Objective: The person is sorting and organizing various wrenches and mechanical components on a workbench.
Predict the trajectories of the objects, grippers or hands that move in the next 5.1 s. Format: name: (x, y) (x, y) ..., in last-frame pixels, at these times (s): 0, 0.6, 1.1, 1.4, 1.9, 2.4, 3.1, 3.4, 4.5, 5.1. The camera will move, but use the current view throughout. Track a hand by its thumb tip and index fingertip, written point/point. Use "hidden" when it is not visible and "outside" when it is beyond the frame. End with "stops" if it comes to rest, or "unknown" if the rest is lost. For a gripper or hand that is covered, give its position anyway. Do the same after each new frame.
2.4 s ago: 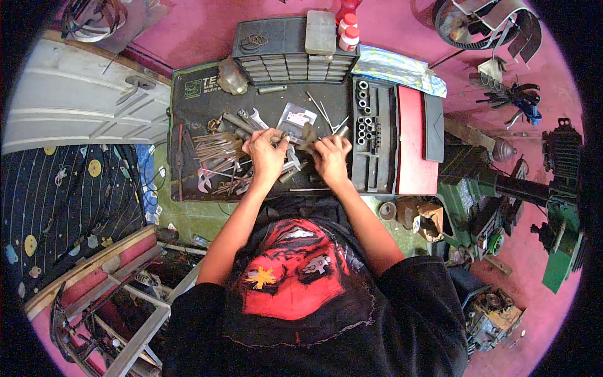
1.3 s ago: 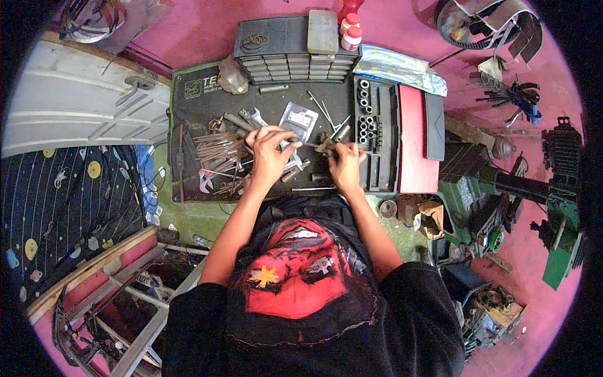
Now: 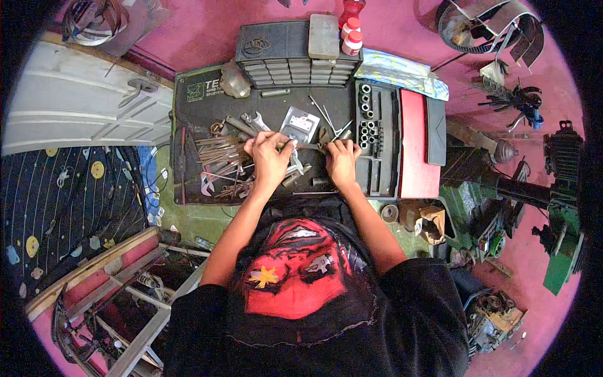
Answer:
steel combination wrench: (309, 146) (306, 149) (311, 132) (315, 89) outside outside outside outside outside hidden
left hand: (295, 143)/(287, 143) (302, 140)/(290, 143) (304, 137)/(299, 128) (311, 126)/(308, 117) (315, 46)/(304, 39) (309, 1)/outside (289, 7)/outside (278, 21)/(272, 8) (273, 218)/(259, 204) (270, 227)/(259, 215)
right hand: (330, 156)/(327, 147) (311, 155)/(314, 143) (316, 135)/(322, 129) (315, 104)/(322, 92) outside outside outside (319, 4)/outside (359, 181)/(362, 163) (350, 195)/(353, 185)

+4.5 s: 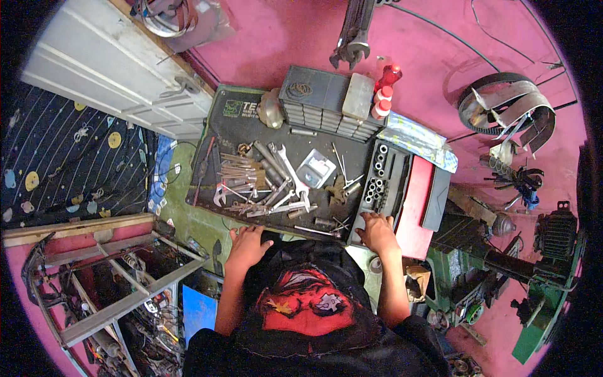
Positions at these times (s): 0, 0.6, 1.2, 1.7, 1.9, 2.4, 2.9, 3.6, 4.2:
long thin metal rod: hidden hidden hidden hidden hidden hidden (260, 210) (261, 216) (288, 223)
left hand: (271, 243)/(262, 228) (266, 250)/(259, 237) (240, 222)/(239, 212) (238, 216)/(236, 209) (243, 216)/(241, 209) (246, 218)/(243, 209) (248, 215)/(243, 210) (244, 225)/(243, 222) (270, 223)/(270, 218)
right hand: (356, 231)/(363, 215) (344, 241)/(350, 233) (307, 245)/(313, 235) (281, 233)/(283, 226) (275, 227)/(275, 221) (280, 221)/(280, 213) (276, 209)/(272, 202) (282, 213)/(276, 207) (313, 230)/(309, 224)

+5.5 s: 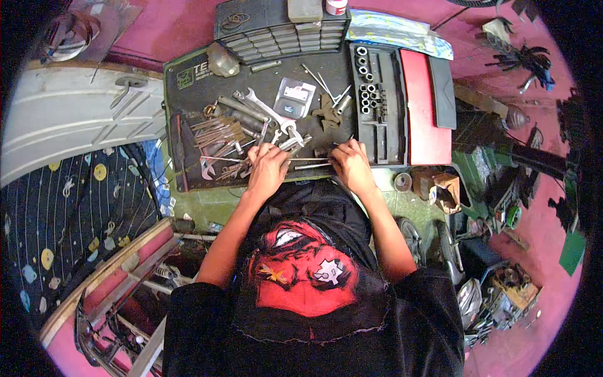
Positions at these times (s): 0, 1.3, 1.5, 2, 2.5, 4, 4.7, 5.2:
long thin metal rod: (309, 158) (417, 165) (430, 155) (430, 149) (429, 142) (428, 132) hidden hidden
left hand: (288, 164)/(288, 158) (384, 166)/(386, 161) (397, 154)/(398, 151) (399, 149)/(401, 145) (399, 142)/(401, 137) (265, 165)/(261, 156) (236, 174)/(234, 165) (247, 175)/(245, 169)
right hand: (333, 163)/(333, 158) (425, 164)/(426, 159) (434, 156)/(434, 151) (434, 153)/(435, 147) (435, 146)/(437, 141) (387, 149)/(389, 139) (262, 160)/(260, 155) (269, 157)/(267, 151)

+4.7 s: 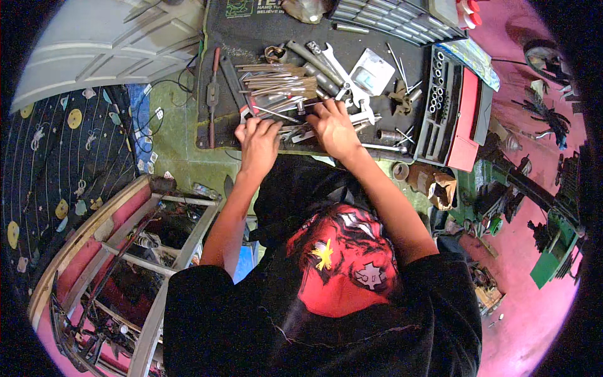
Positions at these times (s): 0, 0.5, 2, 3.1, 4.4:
bunch of thin metal rods: (290, 131) (290, 131) (290, 131) (278, 132) (278, 133)
left hand: (277, 136)/(278, 125) (289, 140)/(289, 132) (331, 126)/(339, 114) (263, 130)/(263, 123) (264, 139)/(264, 133)
right hand: (316, 127)/(312, 120) (325, 126)/(321, 118) (372, 109)/(367, 103) (305, 127)/(300, 118) (317, 131)/(310, 123)

